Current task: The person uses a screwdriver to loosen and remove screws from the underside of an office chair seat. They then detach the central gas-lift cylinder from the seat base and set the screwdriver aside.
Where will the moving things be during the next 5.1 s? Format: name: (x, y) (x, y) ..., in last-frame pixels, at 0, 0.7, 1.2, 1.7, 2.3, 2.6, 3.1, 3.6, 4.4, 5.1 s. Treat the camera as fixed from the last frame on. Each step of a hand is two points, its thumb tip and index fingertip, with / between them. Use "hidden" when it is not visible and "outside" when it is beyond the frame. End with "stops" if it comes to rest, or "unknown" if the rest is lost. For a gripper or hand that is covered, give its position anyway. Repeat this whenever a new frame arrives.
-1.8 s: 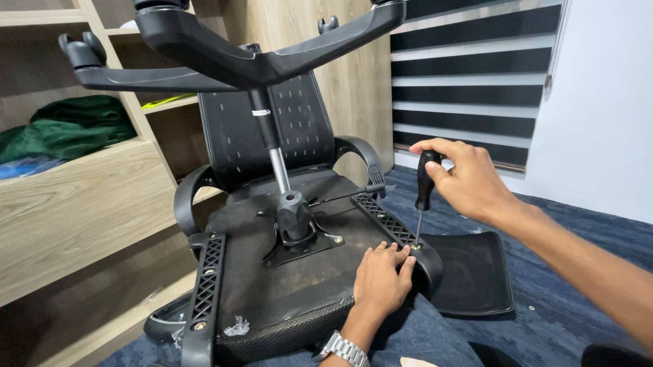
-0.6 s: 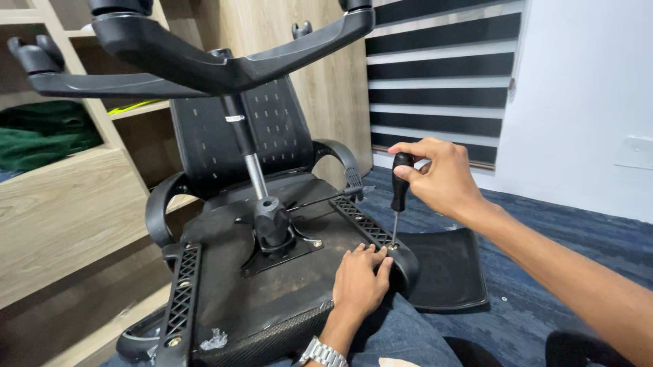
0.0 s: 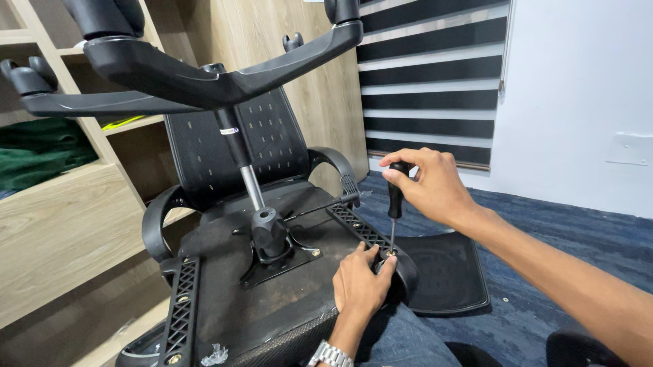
left hand: (393, 259)/(375, 246) (393, 255)/(387, 243) (393, 253)/(387, 248) (392, 253)/(386, 248) (364, 174)/(363, 189) (502, 114)/(497, 132) (484, 111)/(493, 121) (425, 162)/(441, 162) (403, 120)/(430, 109) (388, 256)/(386, 244)
right hand: (387, 175)/(384, 162) (381, 179)/(378, 159) (385, 176)/(381, 156) (387, 175)/(372, 151) (382, 179)/(375, 155) (385, 181)/(379, 161) (385, 185)/(380, 169) (388, 175)/(385, 161) (378, 181)/(378, 172) (384, 176)/(371, 164)

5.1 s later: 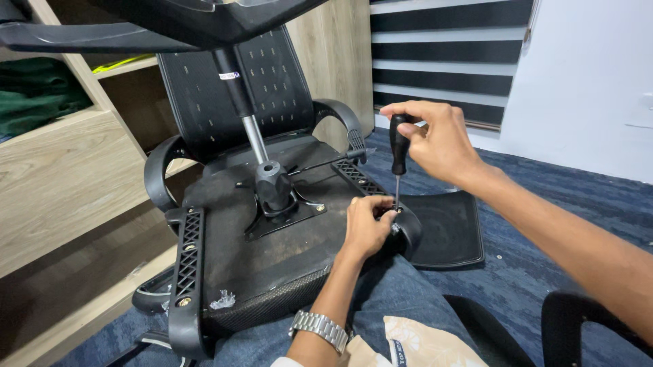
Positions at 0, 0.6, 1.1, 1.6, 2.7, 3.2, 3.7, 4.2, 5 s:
right hand: (398, 125)/(384, 111) (398, 131)/(391, 114) (387, 130)/(391, 115) (399, 126)/(384, 110) (381, 137)/(382, 119) (398, 131)/(381, 112) (394, 138)/(388, 114) (398, 135)/(388, 116) (387, 133)/(389, 119)

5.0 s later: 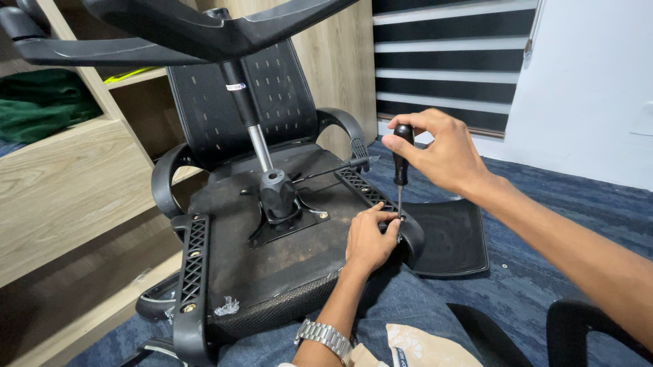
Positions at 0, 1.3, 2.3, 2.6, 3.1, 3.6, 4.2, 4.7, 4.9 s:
right hand: (390, 141)/(391, 128) (412, 138)/(397, 118) (392, 142)/(391, 125) (392, 141)/(390, 121) (404, 141)/(389, 122) (405, 143)/(389, 124) (397, 141)/(394, 127) (407, 140)/(396, 122) (390, 143)/(392, 126)

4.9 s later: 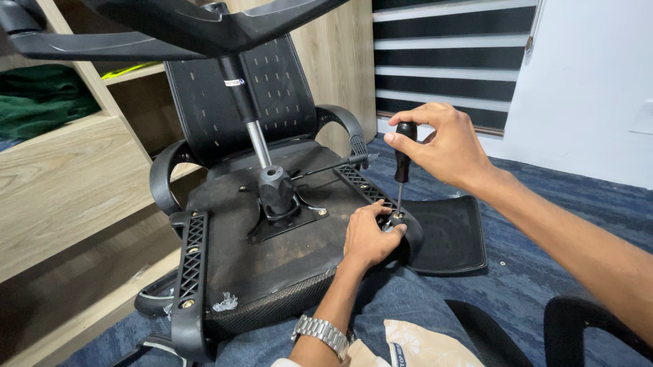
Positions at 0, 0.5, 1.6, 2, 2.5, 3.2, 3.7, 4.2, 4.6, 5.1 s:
left hand: (401, 228)/(389, 212) (385, 226)/(387, 211) (377, 222)/(388, 208) (387, 227)/(387, 211) (384, 228)/(389, 212) (387, 227)/(393, 213) (396, 223)/(394, 213) stops
right hand: (388, 139)/(391, 122) (399, 135)/(398, 115) (396, 137)/(391, 120) (396, 136)/(393, 120) (387, 142)/(383, 125) (400, 119)/(406, 117) (413, 130)/(394, 123) (393, 122)/(403, 115) (391, 127)/(393, 120) (408, 120)/(402, 114)

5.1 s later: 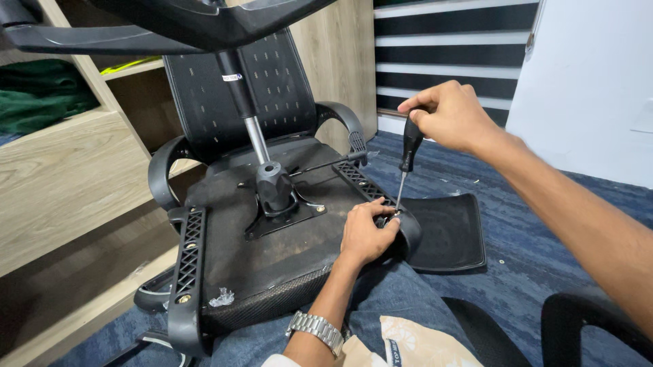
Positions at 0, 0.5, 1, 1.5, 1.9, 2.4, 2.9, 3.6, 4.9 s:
black-handled screwdriver: (408, 158) (403, 161) (403, 160) (402, 160) (403, 158) (404, 159) (401, 160) (400, 161) (394, 160)
right hand: (410, 115)/(404, 109) (394, 124)/(392, 119) (396, 124)/(397, 120) (408, 127)/(391, 115) (396, 121)/(396, 116) (406, 120)/(388, 107) (397, 124)/(390, 112) (396, 128)/(390, 116) (385, 146)/(385, 118)

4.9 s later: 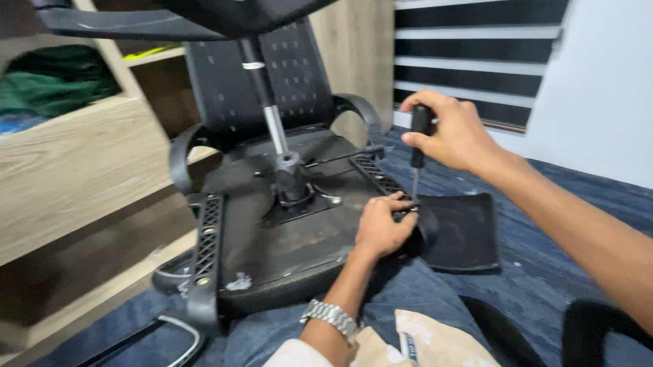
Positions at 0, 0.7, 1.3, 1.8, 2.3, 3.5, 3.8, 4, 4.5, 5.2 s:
right hand: (409, 138)/(411, 110) (407, 119)/(409, 99) (401, 122)/(406, 109) (425, 116)/(414, 103) (419, 124)/(413, 107) (405, 122)/(411, 105) (420, 122)/(413, 104) (429, 118)/(416, 96) (414, 119)/(417, 108) (419, 113)/(422, 103)

